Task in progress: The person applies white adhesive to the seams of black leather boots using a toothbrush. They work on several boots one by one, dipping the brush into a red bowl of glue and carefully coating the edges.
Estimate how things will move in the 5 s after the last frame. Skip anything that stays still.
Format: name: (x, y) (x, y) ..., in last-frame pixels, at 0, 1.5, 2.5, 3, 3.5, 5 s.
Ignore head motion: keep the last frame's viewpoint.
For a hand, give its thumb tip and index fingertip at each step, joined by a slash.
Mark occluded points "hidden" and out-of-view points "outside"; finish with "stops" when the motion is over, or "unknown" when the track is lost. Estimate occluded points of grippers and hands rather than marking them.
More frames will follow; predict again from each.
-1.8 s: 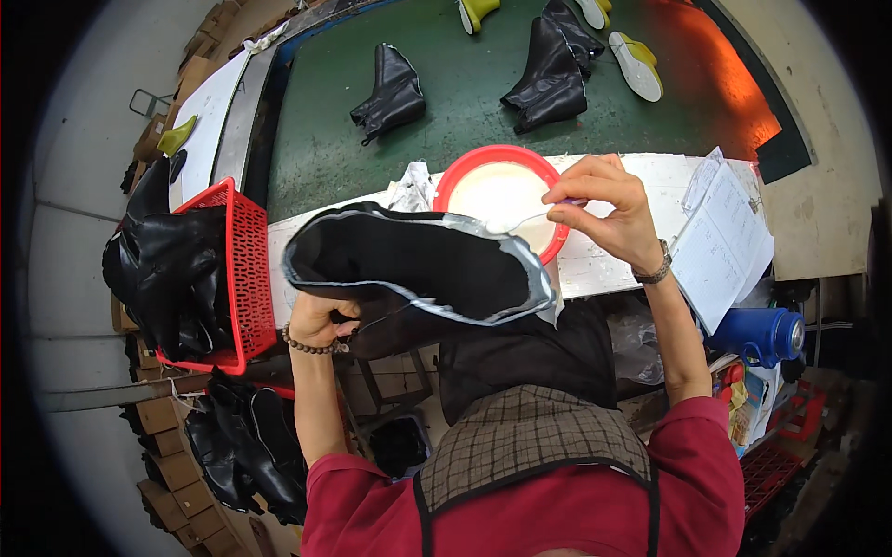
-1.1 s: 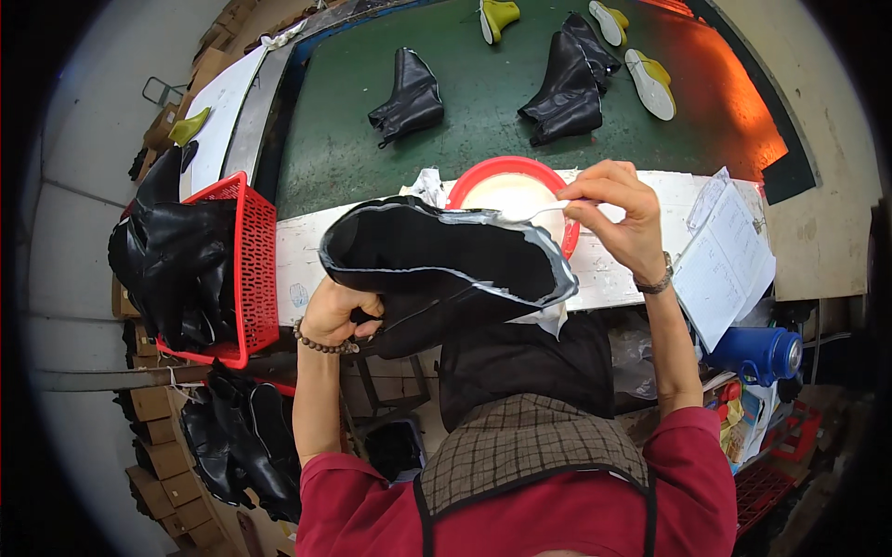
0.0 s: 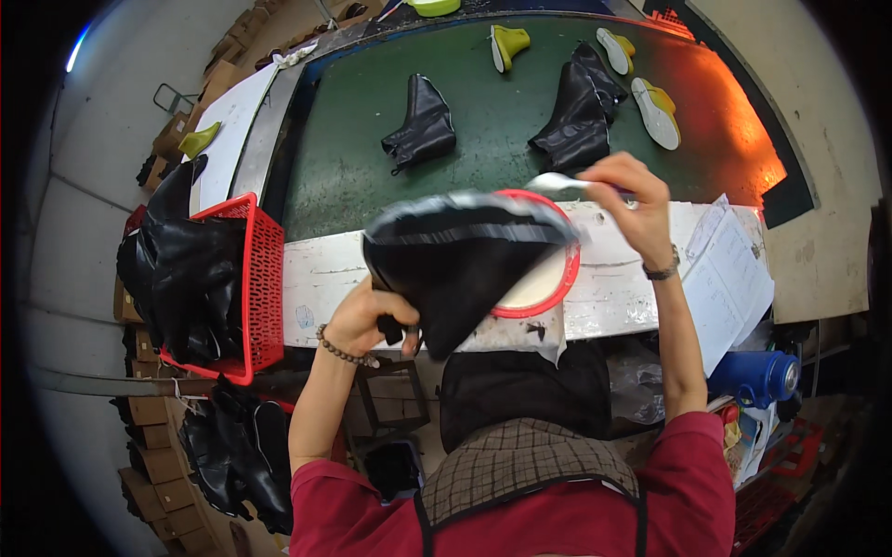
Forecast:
black leather boot upper: (460, 265) (492, 48) stops
purple and white toothbrush: (596, 187) (636, 220) (441, 349) (378, 310) (379, 312) (379, 320)
white rag: hidden (434, 230) (438, 329) (385, 264) (383, 271) (388, 271)
blue ballpoint pen: hidden hidden hidden hidden (723, 369) (711, 303)
left hand: (410, 319)/(436, 280) (434, 243)/(427, 223) (410, 286)/(406, 306) (357, 232)/(370, 246) (362, 239)/(376, 252) (361, 245)/(375, 264)
right hand: (587, 189)/(588, 183) (640, 232)/(627, 232) (453, 366)/(454, 387) (686, 436)/(691, 440) (721, 344)/(722, 362) (704, 281)/(702, 281)

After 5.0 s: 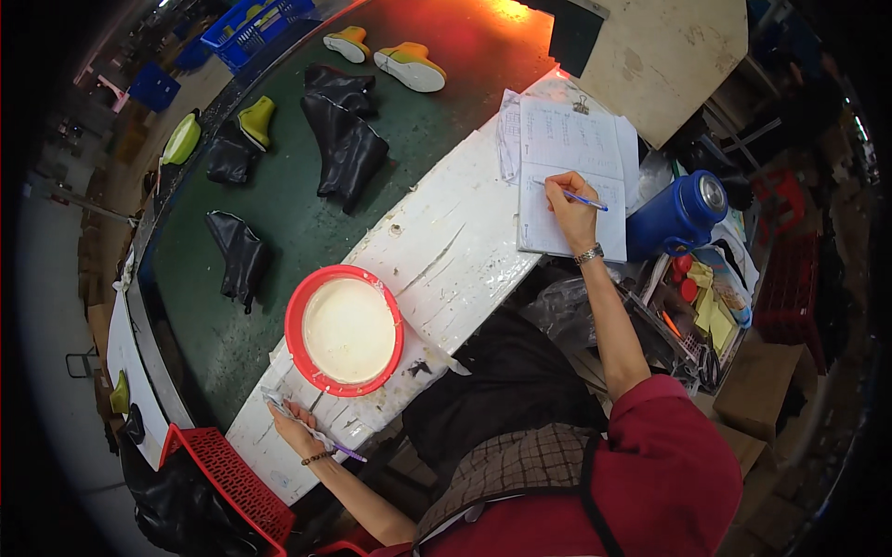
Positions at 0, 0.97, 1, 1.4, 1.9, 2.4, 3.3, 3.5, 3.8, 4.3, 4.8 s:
purple and white toothbrush: (326, 441) (326, 442) (326, 442) (327, 443) (318, 441) (338, 456) (371, 442) (352, 444) (328, 447) (341, 447) (347, 450)
white rag: (288, 411) (287, 411) (286, 411) (287, 412) (281, 416) (289, 447) (324, 447) (290, 453) (286, 426) (300, 417) (304, 419)
blue ballpoint pen: (571, 195) (566, 201) (565, 200) (564, 199) (658, 267) hidden hidden hidden (644, 304) (612, 231) (579, 181)
left hand: (265, 401)/(287, 404) (265, 401)/(286, 405) (265, 401)/(286, 405) (265, 401)/(285, 406) (262, 402)/(281, 405) (270, 430)/(284, 440) (308, 427)/(327, 435) (273, 433)/(293, 446) (253, 421)/(282, 419) (273, 414)/(296, 414) (276, 414)/(302, 419)
right hand: (547, 183)/(546, 184) (543, 189)/(546, 194) (544, 189)/(547, 194) (543, 187)/(543, 192) (641, 254)/(644, 252) (618, 282)/(621, 260) (399, 447)/(413, 439) (503, 387)/(503, 376) (654, 319)/(659, 310) (609, 199)/(605, 213) (576, 162)/(556, 178)

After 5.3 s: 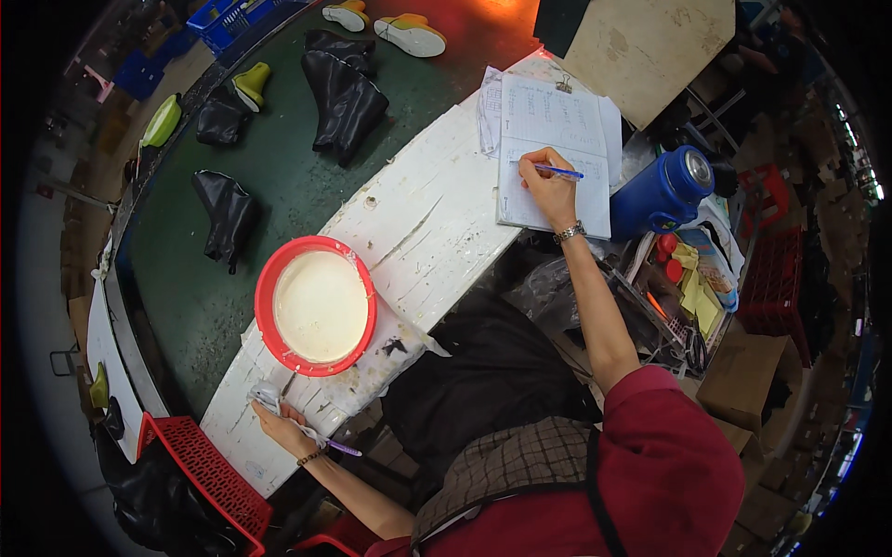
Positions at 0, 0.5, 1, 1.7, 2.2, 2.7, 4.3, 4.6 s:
purple and white toothbrush: (321, 439) (320, 438) (320, 437) (312, 443) (329, 432) (318, 448) (322, 482) (310, 462)
white rag: (276, 405) (275, 404) (274, 399) (267, 438) (275, 437) (289, 459) (257, 486) (255, 459)
left hand: (248, 401)/(276, 406) (249, 402)/(275, 406) (248, 398)/(275, 402) (242, 424)/(249, 415) (248, 419)/(260, 413) (251, 451)/(264, 456) (224, 476)/(248, 481) (196, 457)/(231, 457)
right hand: (522, 162)/(524, 163) (522, 161)/(524, 164) (524, 166)/(525, 168) (644, 289)/(660, 272) (356, 436)/(364, 426) (368, 445)/(376, 428) unknown

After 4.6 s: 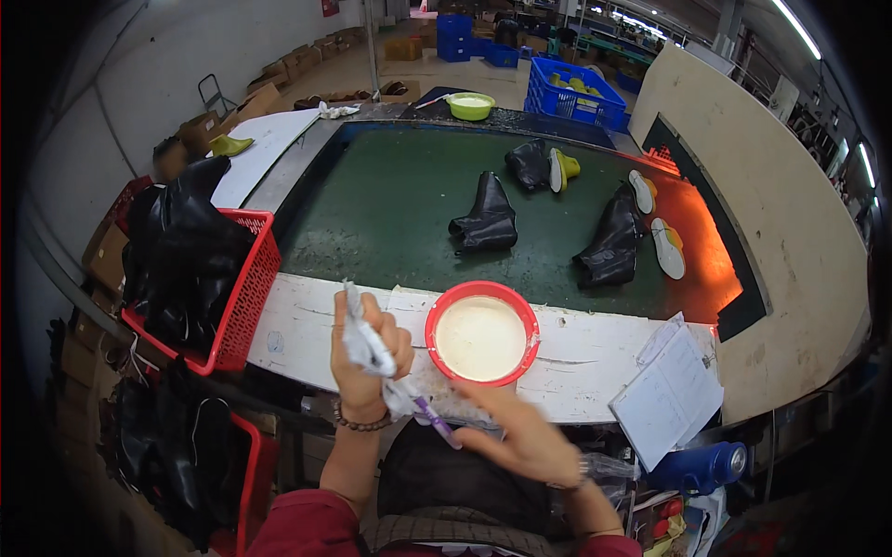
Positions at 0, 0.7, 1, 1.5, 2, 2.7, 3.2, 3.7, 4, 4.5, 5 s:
purple and white toothbrush: (415, 400) (497, 385) (503, 374) (503, 374) (507, 391) (528, 388) (606, 390) (602, 401) (659, 405) (634, 411) (627, 408)
white rag: (374, 354) (340, 297) (370, 306) (385, 311) (373, 324) stops
left hand: (335, 297)/(364, 332) (322, 286)/(329, 292) (376, 309)/(357, 283) (373, 316)/(375, 299) (472, 338)/(478, 325) (481, 327)/(489, 326) (587, 394)/(584, 390) (589, 405)/(591, 403) (592, 405)/(592, 408) (620, 371)/(629, 360) (628, 359)/(630, 354)
right hand: (462, 423)/(462, 385) (495, 400)/(488, 415) (496, 388)/(493, 386) (514, 379)/(482, 391) (518, 395)/(488, 411) (534, 401)/(515, 409) (599, 413)/(581, 411) (602, 418)/(583, 416) (654, 420)/(635, 419) (619, 426)/(625, 412) (618, 423)/(627, 412)

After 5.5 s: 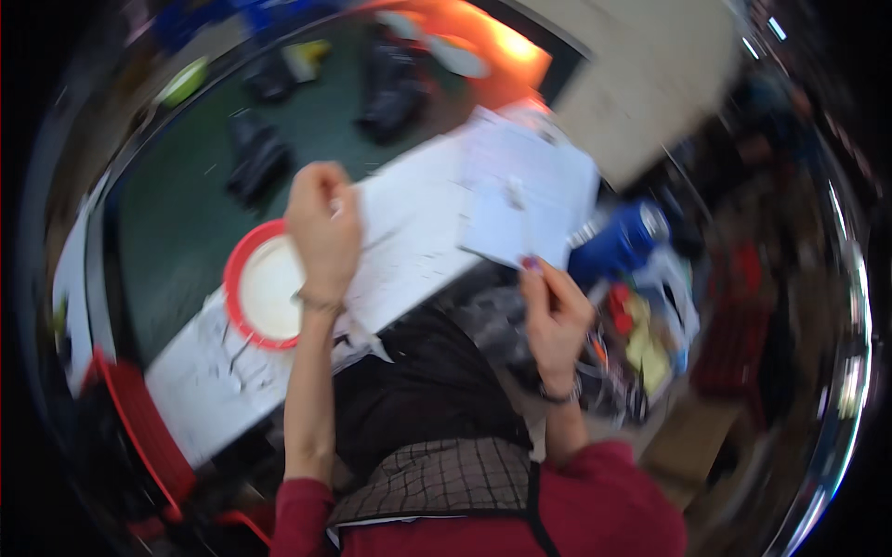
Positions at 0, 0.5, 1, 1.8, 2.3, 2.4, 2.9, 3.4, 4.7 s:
purple and white toothbrush: (530, 253) (428, 272) (400, 279) (403, 300) stops
orange-handled pick tool: hidden (599, 350) (566, 313) (492, 239) (480, 234) (476, 237) (480, 263) (476, 245) (470, 242)
left hand: (345, 183)/(341, 185) (436, 267)/(448, 268) (411, 277)/(410, 270) (425, 279)/(419, 282) stops
right hand: (528, 273)/(530, 260) (622, 344)/(621, 341) (620, 346)/(620, 342) (460, 244)/(457, 242) (453, 243)/(459, 241) (451, 247)/(457, 244) (456, 256)/(454, 249) (454, 255)/(455, 249) (447, 254)/(450, 249)

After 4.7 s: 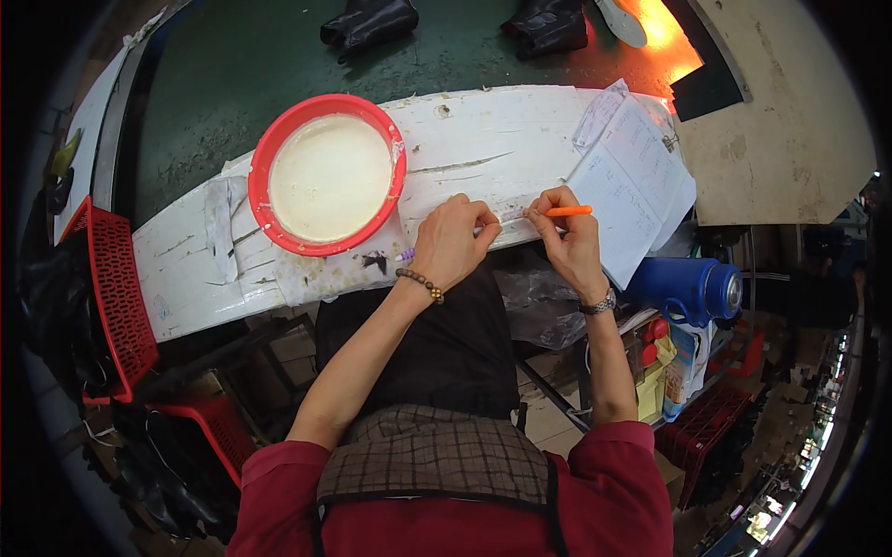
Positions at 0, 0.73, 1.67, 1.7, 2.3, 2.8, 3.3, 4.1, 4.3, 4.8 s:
purple and white toothbrush: (466, 235) (465, 235) (464, 234) (465, 234) (465, 235) (466, 234) (465, 235) (462, 230) (480, 259) (501, 258)
orange-handled pick tool: (562, 212) (552, 221) (570, 220) (570, 220) (572, 216) (570, 220) (574, 225) (655, 365) (626, 359) hidden
left hand: (494, 226)/(486, 224) (495, 228)/(487, 226) (495, 228)/(489, 227) (495, 227)/(488, 227) (495, 226)/(487, 225) (495, 226)/(487, 224) (495, 227)/(487, 225) (490, 224)/(486, 218) (508, 258)/(503, 249) (503, 263)/(504, 249)
right hand: (532, 213)/(538, 209) (527, 218)/(533, 213) (535, 219)/(540, 214) (536, 218)/(542, 213) (542, 213)/(546, 212) (540, 214)/(545, 214) (541, 217)/(545, 216) (641, 362)/(654, 360) (638, 365)/(665, 351) (507, 268)/(481, 252)

